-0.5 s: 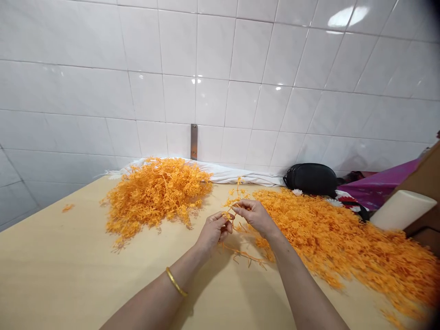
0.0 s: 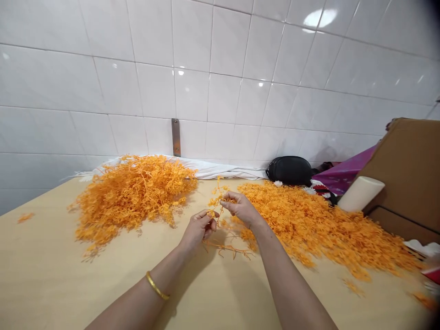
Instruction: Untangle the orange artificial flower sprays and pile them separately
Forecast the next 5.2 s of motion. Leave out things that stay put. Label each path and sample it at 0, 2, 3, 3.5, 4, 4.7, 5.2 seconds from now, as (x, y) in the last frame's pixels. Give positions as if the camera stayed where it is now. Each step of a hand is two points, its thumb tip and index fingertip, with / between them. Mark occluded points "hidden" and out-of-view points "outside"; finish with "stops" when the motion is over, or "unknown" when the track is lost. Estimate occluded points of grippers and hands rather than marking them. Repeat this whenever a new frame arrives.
orange artificial flower spray: (217, 216) (220, 222) (190, 176) (194, 206) (199, 236) (217, 232) (210, 230)
left hand: (215, 214)/(218, 217) (209, 208)/(216, 210) (176, 176)/(184, 171) unknown

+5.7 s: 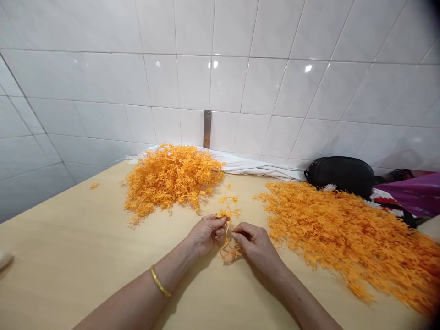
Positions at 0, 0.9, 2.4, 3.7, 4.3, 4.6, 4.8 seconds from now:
orange artificial flower spray: (228, 225) (232, 233) (238, 244) (247, 248) (244, 255) (242, 255) (236, 255)
left hand: (227, 220)/(226, 221) (233, 230)/(234, 230) (239, 235)/(235, 236) (242, 242)/(237, 243) (245, 244)/(238, 246) (242, 240)/(233, 244) (242, 245)/(235, 248)
right hand: (236, 234)/(235, 243) (239, 226)/(234, 224) (248, 224)/(248, 229) (268, 211)/(265, 218) (300, 209)/(298, 203) (261, 234)/(257, 221) (261, 237)/(258, 221)

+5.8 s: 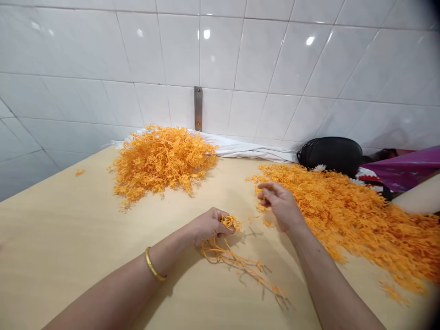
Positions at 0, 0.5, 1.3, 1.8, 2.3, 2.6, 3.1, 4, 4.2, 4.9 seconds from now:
orange artificial flower spray: (230, 246) (231, 234) (233, 234) (234, 239) (231, 231) (234, 236) (233, 238) (226, 239) stops
left hand: (237, 234)/(229, 235) (231, 222)/(229, 218) (232, 219)/(231, 219) (227, 212)/(227, 215) (234, 220)/(233, 218) (233, 232)/(231, 227) (232, 230)/(232, 220) (236, 229)/(230, 229) (237, 226)/(230, 229) (239, 225)/(229, 228)
right hand: (265, 188)/(262, 189) (237, 210)/(243, 217) (246, 225)/(251, 231) (243, 228)/(250, 233) (240, 213)/(244, 219) (243, 221)/(237, 208) (242, 208)/(244, 213) unknown

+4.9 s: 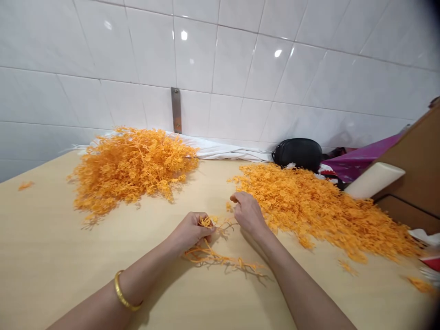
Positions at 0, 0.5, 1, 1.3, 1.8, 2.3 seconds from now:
orange artificial flower spray: (212, 246) (213, 244) (215, 243) (214, 245) (215, 249) (208, 261)
left hand: (221, 227)/(212, 231) (219, 229)/(214, 229) (216, 225)/(216, 227) (216, 226)/(216, 231) (219, 224)/(213, 235) (219, 231)/(213, 240)
right hand: (240, 205)/(230, 200) (212, 213)/(217, 226) (219, 207)/(224, 215) (252, 190)/(250, 194) (211, 215)/(219, 223) (244, 184)/(236, 195)

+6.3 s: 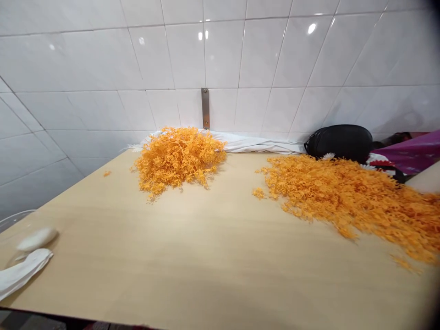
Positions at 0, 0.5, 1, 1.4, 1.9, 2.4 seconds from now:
orange artificial flower spray: hidden hidden hidden hidden (159, 112) (188, 158)

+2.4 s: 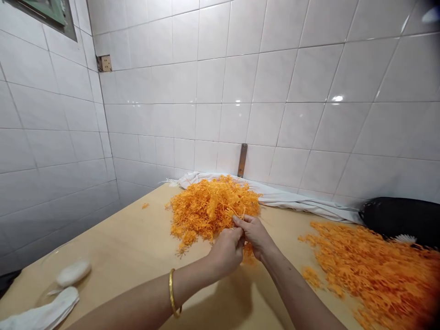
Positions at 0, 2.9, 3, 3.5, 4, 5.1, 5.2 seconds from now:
orange artificial flower spray: (230, 213) outside outside outside outside (333, 292) (332, 292)
right hand: (233, 213)/(239, 224) (381, 297)/(382, 326) (378, 295)/(384, 328) outside outside (339, 220)/(339, 231) (339, 219)/(338, 231)

